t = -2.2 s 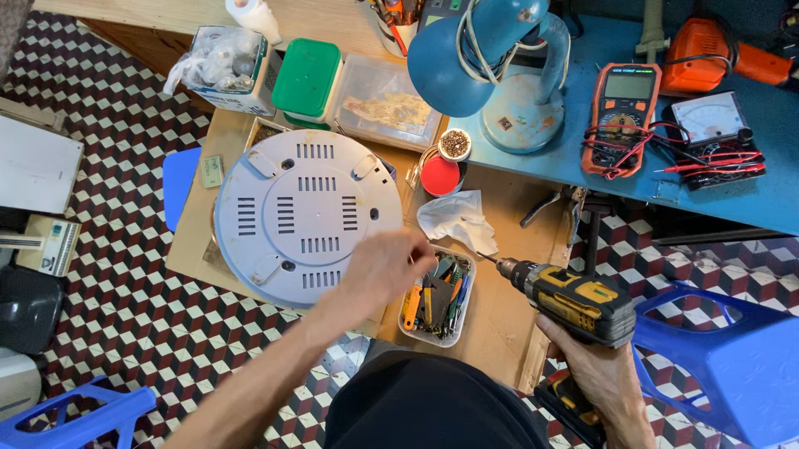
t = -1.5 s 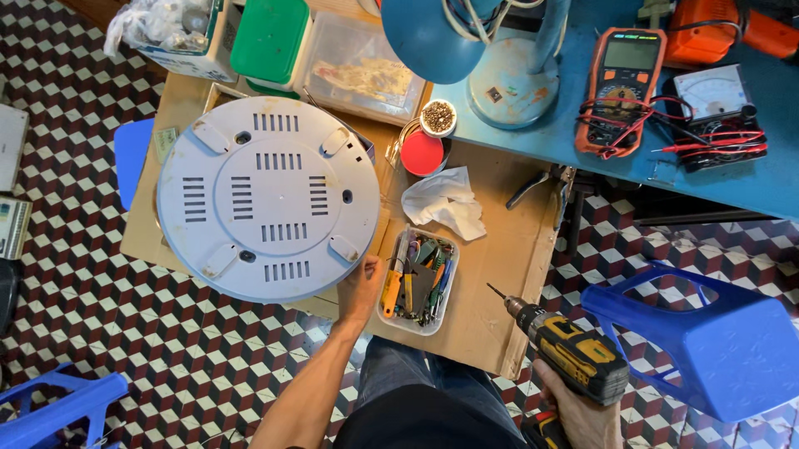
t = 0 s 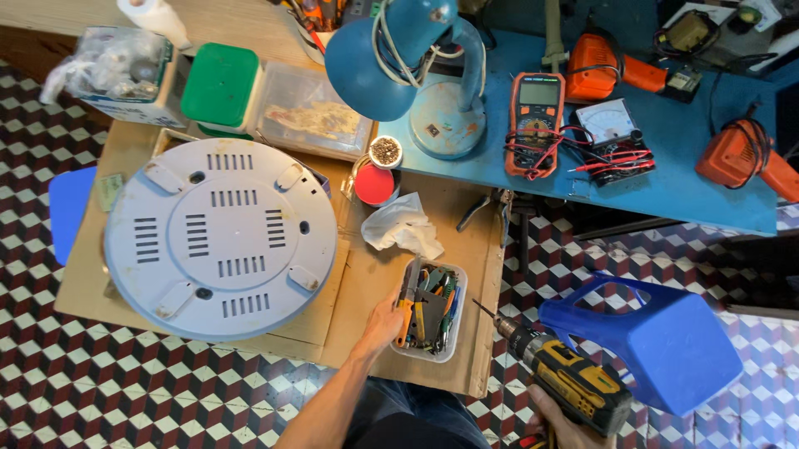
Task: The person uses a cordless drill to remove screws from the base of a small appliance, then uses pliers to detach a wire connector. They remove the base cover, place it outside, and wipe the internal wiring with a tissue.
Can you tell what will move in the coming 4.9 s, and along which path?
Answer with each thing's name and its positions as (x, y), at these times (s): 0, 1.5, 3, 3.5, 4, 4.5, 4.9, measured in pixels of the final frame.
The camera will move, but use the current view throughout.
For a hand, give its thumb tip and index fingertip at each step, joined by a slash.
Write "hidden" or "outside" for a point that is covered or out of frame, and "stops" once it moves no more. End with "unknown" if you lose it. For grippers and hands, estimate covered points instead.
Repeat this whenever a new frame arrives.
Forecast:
yellow and black cordless drill: (572, 380) (278, 158) (175, 109) (178, 100) (173, 98) (183, 97) (200, 100)
left hand: (404, 305)/(405, 274) (248, 258)/(206, 211) (251, 254)/(197, 198) stops
right hand: (539, 391)/(551, 374) (249, 194)/(255, 173) (151, 151)/(174, 119) (150, 148)/(166, 122) (149, 147)/(147, 115) (164, 152)/(160, 115) (179, 155)/(184, 128)

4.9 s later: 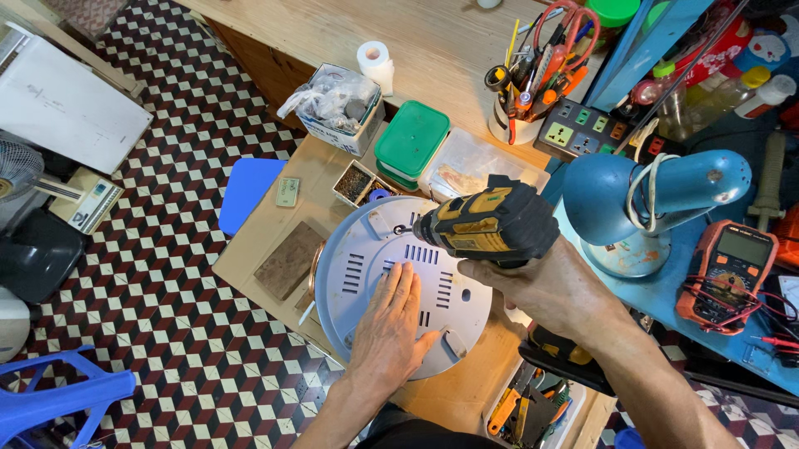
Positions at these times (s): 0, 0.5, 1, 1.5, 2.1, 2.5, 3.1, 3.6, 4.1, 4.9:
yellow and black cordless drill: (492, 226) (506, 242) (679, 423) outside outside (554, 284) (521, 257) (525, 264) (522, 261) (524, 236)
left hand: (436, 336)/(410, 275) (395, 247)/(394, 231) (403, 241)/(396, 244) (398, 231)/(397, 230) (406, 244)/(398, 237) (435, 307)/(418, 269) (400, 266)/(403, 251) (390, 224)/(402, 218) (389, 225)/(396, 223) (382, 228)/(390, 225)
right hand: (461, 271)/(461, 239) (470, 282)/(475, 251) (628, 436)/(630, 419) outside outside (511, 312)/(513, 293) (479, 286)/(486, 273) (482, 291)/(490, 274) (483, 291)/(488, 274) (484, 268)/(487, 259)

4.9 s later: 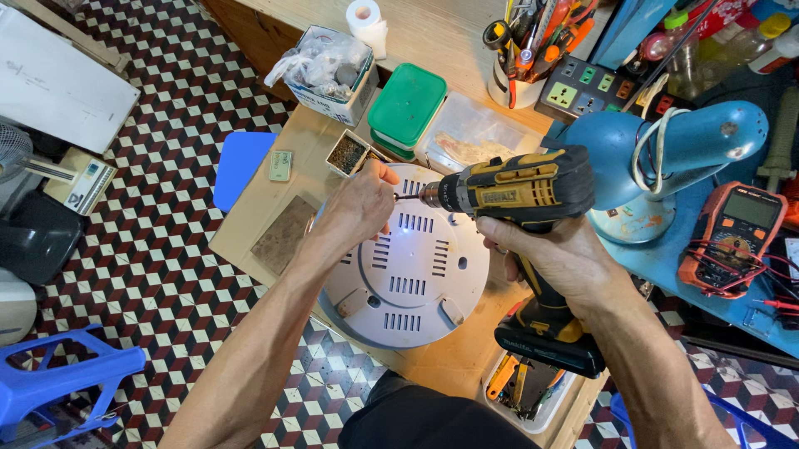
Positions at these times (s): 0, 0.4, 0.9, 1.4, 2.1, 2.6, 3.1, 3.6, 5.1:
yellow and black cordless drill: (524, 193) (524, 204) (544, 244) (597, 332) (655, 413) (600, 306) (510, 225) (521, 220) (526, 210)
left hand: (377, 192)/(387, 189) (381, 198)/(387, 194) (393, 195)/(392, 195) (400, 191)/(398, 195) (383, 205)/(389, 200) (393, 179)/(393, 179) (386, 237)/(385, 210) (408, 238)/(386, 201) (404, 229)/(386, 195)
right hand: (482, 227)/(486, 219) (481, 237)/(484, 221) (499, 274)/(505, 258) (546, 350)/(548, 345) (603, 410)/(602, 397) (543, 327)/(543, 319) (469, 260)/(473, 240) (480, 254)/(486, 243) (490, 243)/(488, 236)

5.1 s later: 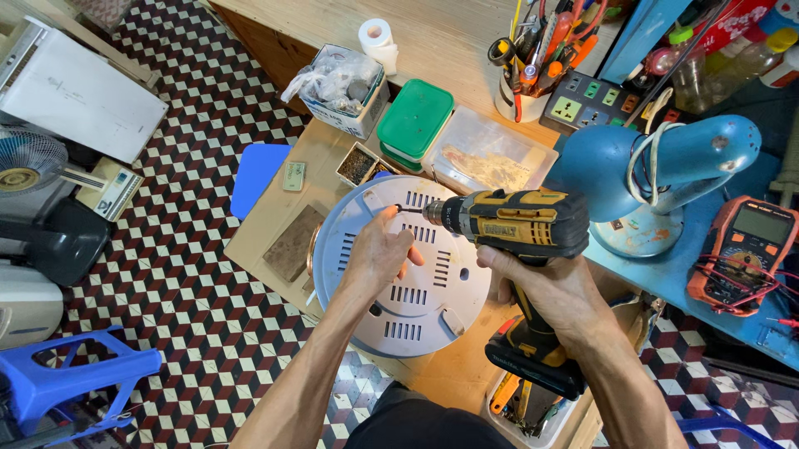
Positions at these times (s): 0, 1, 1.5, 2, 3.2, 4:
yellow and black cordless drill: (522, 223) (523, 217) (521, 203) (520, 204) outside (641, 417)
left hand: (406, 240)/(390, 206) (411, 234)/(391, 207) (408, 231)/(391, 207) (409, 231)/(392, 210) (387, 217)/(384, 216) (385, 228)/(377, 221)
right hand: (485, 255)/(485, 248) (486, 250)/(486, 248) (487, 234)/(486, 229) (483, 238)/(485, 230) outside (635, 403)/(617, 400)

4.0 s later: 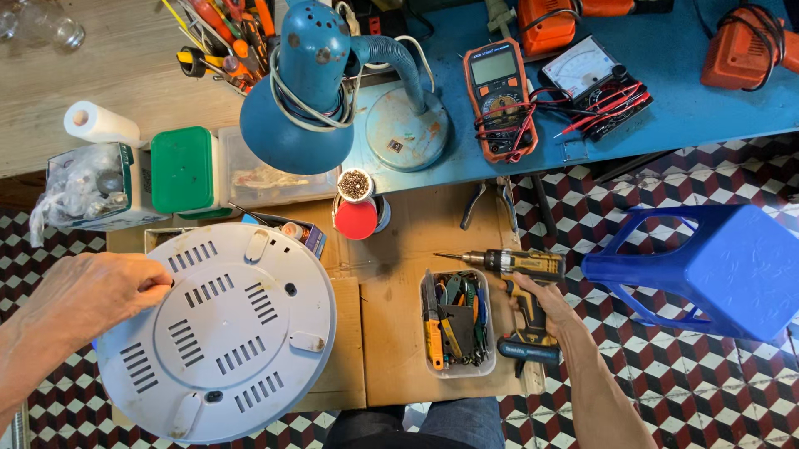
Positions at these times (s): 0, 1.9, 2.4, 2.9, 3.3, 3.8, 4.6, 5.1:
yellow and black cordless drill: (531, 269) (491, 245) stops
small orange-handled cutters: (452, 292) (463, 316) (450, 343) (385, 354) (383, 319) (354, 295) stops
yellow-handled wire stripper: (434, 340) (434, 340) (434, 340) (434, 340) (434, 340) (435, 330) (436, 335) (389, 321)
left hand: (165, 291)/(159, 290) (456, 308)/(449, 304) (414, 348)/(417, 339) (381, 364)/(379, 360) (384, 327)/(378, 323) (427, 331)/(410, 317) (437, 341)/(413, 318) (386, 331)/(381, 324)

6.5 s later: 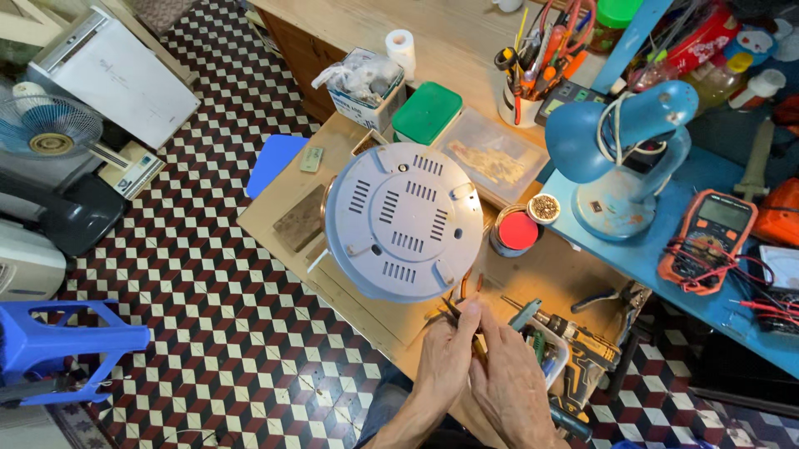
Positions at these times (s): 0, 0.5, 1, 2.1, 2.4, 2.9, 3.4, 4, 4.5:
long-nose pliers with brown handles: (469, 332) (452, 192) (439, 179) (422, 195) (415, 190) (442, 184) (511, 317) (489, 324) (495, 347)
left hand: (476, 308)/(479, 299) (320, 243)/(326, 245) (326, 234)/(332, 232) (340, 228)/(347, 230) (369, 225)/(369, 217) (400, 219)/(389, 192) (425, 292)/(430, 268) (391, 334)/(393, 307) (415, 355)/(415, 325)
right hand: (472, 354)/(484, 303) (450, 201)/(463, 213) (440, 187)/(454, 199) (429, 189)/(413, 203) (423, 185)/(411, 198) (446, 185)/(453, 214) (507, 324)/(515, 342) (489, 338)/(492, 346) (496, 362)/(497, 371)

